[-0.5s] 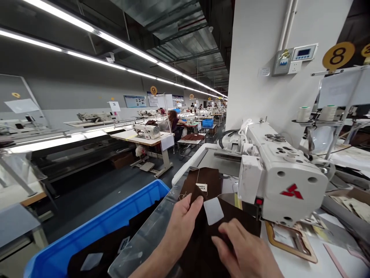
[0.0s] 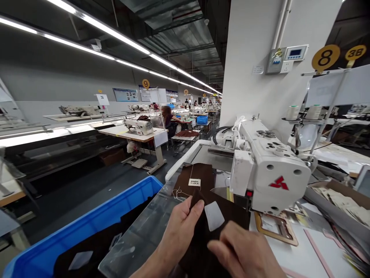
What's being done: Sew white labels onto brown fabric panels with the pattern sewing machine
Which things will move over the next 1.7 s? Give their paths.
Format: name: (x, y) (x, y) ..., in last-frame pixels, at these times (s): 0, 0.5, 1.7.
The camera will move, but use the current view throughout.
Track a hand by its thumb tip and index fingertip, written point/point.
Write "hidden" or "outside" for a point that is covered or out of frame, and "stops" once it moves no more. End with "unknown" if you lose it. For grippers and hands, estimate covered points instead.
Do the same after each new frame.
brown fabric panel: (215, 232) (221, 232) (230, 239)
left hand: (204, 200)/(205, 214) (210, 208)/(209, 223) (230, 215)/(226, 234)

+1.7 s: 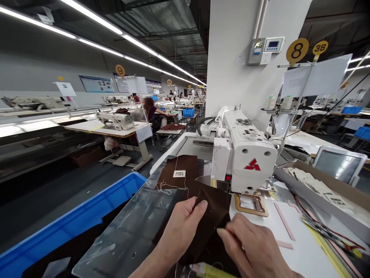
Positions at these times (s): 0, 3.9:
brown fabric panel: (208, 222) (244, 257)
left hand: (208, 200)/(205, 218) (189, 233)/(193, 222)
right hand: (227, 230)/(232, 245) outside

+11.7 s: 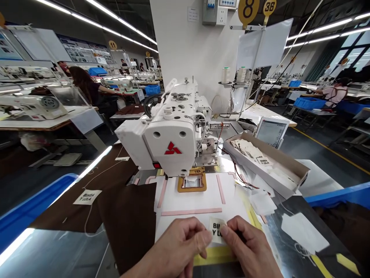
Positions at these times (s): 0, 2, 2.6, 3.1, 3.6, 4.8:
metal thread snips: hidden (237, 184) (241, 192) stops
right hand: (223, 227)/(230, 247) (233, 191)/(234, 194) unknown

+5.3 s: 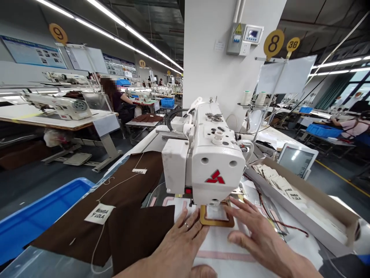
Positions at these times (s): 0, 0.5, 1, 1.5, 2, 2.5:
brown fabric panel: (139, 233) (149, 274) outside outside (213, 251) (220, 248)
left hand: outside/(214, 225) (129, 236)/(129, 244) unknown
right hand: (226, 238)/(221, 211) outside outside (242, 254)/(252, 271) (240, 223)/(248, 231) (243, 228)/(250, 236)

